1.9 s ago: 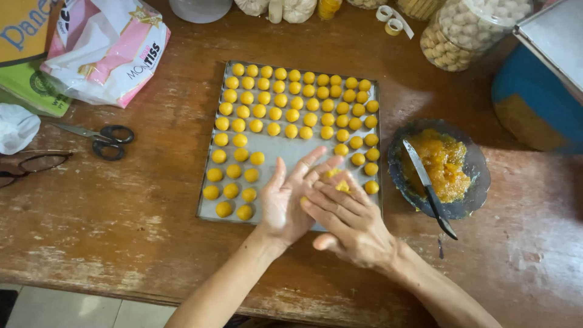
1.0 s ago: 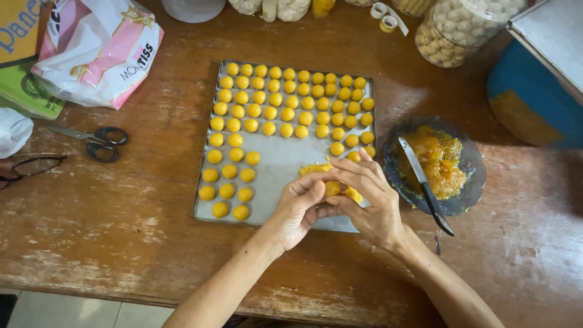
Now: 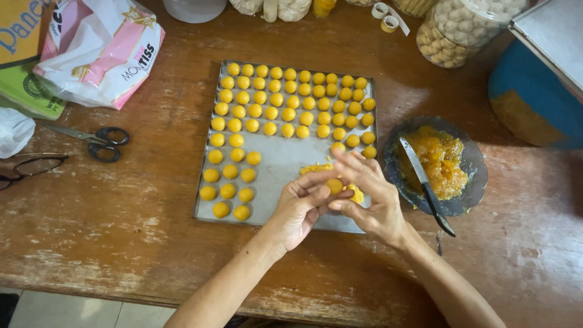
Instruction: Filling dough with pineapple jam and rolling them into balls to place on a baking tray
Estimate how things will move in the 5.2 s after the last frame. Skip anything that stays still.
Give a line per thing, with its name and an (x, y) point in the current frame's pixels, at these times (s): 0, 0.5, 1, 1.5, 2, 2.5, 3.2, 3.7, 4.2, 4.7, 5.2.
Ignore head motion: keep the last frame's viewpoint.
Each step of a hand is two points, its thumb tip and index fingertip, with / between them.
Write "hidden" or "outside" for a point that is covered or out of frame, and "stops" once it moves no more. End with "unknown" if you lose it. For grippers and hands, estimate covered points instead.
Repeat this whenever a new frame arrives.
yellow dough ball: (334, 186) (318, 190) (309, 195) (300, 199) (311, 196) (322, 194) (336, 196) (301, 207) (306, 202) stops
left hand: (330, 187)/(336, 171) (287, 157)/(328, 150) (270, 154)/(316, 140) (265, 155)/(315, 142) (275, 158)/(319, 147) (301, 166)/(333, 162) (318, 174)/(353, 183) (272, 158)/(317, 147) (283, 160)/(329, 153) (270, 157)/(315, 148) (277, 157)/(320, 151)
right hand: (325, 202)/(332, 163) (314, 210)/(313, 182) (306, 261)/(288, 216) (303, 239)/(300, 200) (309, 252)/(297, 208) (318, 205)/(318, 179) (322, 209)/(329, 184) (310, 251)/(300, 209) (315, 217)/(304, 188) (309, 237)/(300, 199) (313, 220)/(300, 191)

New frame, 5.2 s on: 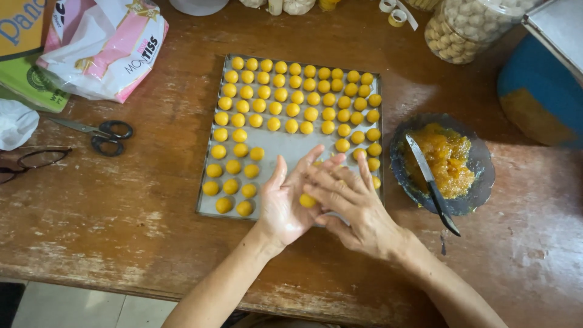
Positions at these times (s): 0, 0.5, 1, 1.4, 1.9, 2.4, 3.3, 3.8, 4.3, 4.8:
yellow dough ball: (308, 200) (332, 190) (292, 130) (260, 139) stops
left hand: (281, 154)/(325, 148) (324, 175)/(343, 174) (356, 219)/(370, 217) (358, 240)/(373, 233) (357, 238)/(372, 228) (311, 168)/(316, 151) (315, 170)/(322, 158) (333, 188)/(338, 159) (336, 183)/(340, 168) (342, 191)/(341, 172)
right hand: (317, 218)/(305, 188) (323, 202)/(327, 175) (290, 143)/(284, 125) (264, 141)/(248, 135) (263, 140)/(243, 129) (335, 186)/(331, 163) (332, 180)/(330, 172) (338, 178)/(334, 170) (335, 190)/(336, 180) (331, 194)/(332, 168)

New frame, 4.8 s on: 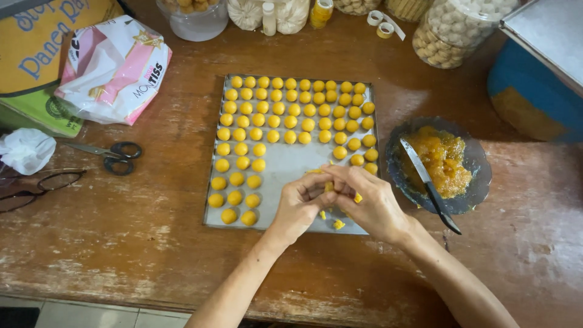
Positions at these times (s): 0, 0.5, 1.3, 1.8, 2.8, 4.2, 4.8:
black-handled knife: (429, 184) (429, 184) (429, 184) (429, 184) (429, 184) (429, 184) (424, 174)
left hand: (339, 194)/(338, 176) (321, 178)/(329, 159) (326, 185)/(336, 159) (329, 188)/(339, 166) (329, 188)/(336, 164) (330, 194)/(339, 171) (334, 191)/(342, 179)
right hand: (328, 196)/(327, 171) (331, 184)/(330, 178) (329, 187)/(331, 170) (337, 183)/(331, 173) (338, 185)/(333, 175) (344, 189)/(342, 198) (410, 185)/(415, 170)

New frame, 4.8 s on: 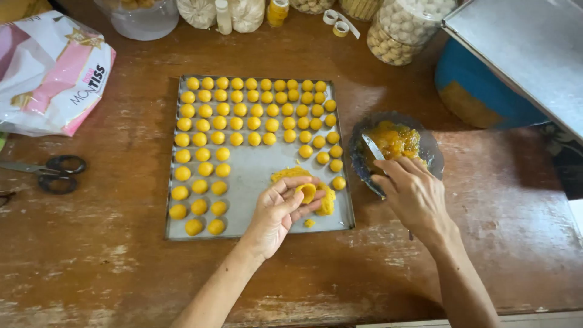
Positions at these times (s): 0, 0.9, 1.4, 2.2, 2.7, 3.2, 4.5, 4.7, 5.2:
black-handled knife: (386, 166) (432, 195) (431, 204) (430, 201) (424, 207) (420, 199) (417, 206) (412, 202) (416, 207)
left hand: (302, 190)/(310, 177) (303, 204)/(313, 179) (304, 204)/(313, 184) (304, 203)/(312, 182) (304, 202)/(312, 184) stops
right hand: (375, 178)/(378, 164) (445, 204)/(441, 199) (440, 211)/(433, 204) (444, 206)/(431, 198) (434, 210)/(424, 202) (426, 210)/(423, 206) (428, 214)/(423, 208) (421, 208)/(413, 198) (429, 216)/(429, 212)

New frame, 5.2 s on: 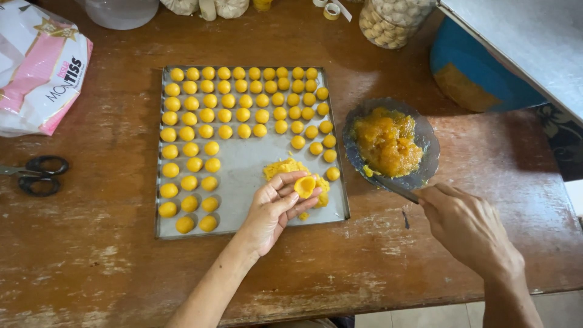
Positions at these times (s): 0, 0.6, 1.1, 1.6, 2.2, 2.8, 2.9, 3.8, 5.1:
small piece of yellow dough: (305, 187) (305, 186) (305, 186) (305, 183) (294, 176) (296, 179) (294, 178) (292, 178) (301, 188)
black-handled knife: (412, 197) (408, 189) (395, 191) (346, 190) (393, 155) (381, 159) (389, 164) stops
left hand: (299, 193)/(306, 177) (299, 193)/(305, 177) (295, 194)/(308, 175) (297, 190)/(305, 173) (289, 184)/(294, 166) (289, 187)/(292, 168) (288, 183)/(289, 164) (294, 187)/(295, 165) (300, 188)/(305, 171)
right hand: (425, 205)/(425, 202) (419, 195)/(412, 190) (408, 196)/(398, 188) (363, 197)/(352, 192) (402, 161)/(397, 162) (382, 164)/(378, 151) (355, 162)/(349, 153) (299, 185)/(299, 173) (305, 195)/(304, 176)

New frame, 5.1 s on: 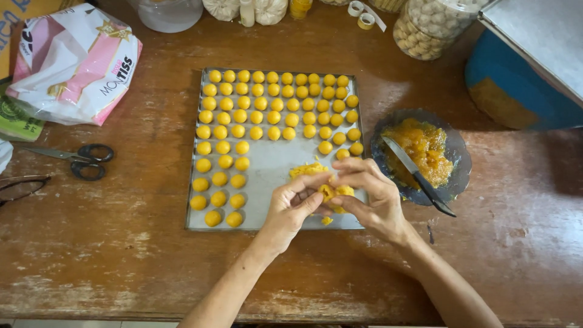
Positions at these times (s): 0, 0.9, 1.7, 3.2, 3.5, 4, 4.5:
left hand: (325, 192)/(330, 176) (329, 202)/(333, 188) (330, 201)/(338, 187) (332, 205)/(341, 190) (327, 198)/(339, 187) (323, 193)/(336, 186) (323, 189)/(333, 179)
right hand: (330, 199)/(331, 180) (332, 210)/(327, 189) (335, 206)/(331, 198) (334, 210)/(329, 201) (330, 212)/(325, 190) (329, 210)/(327, 190) (329, 205)/(328, 187)

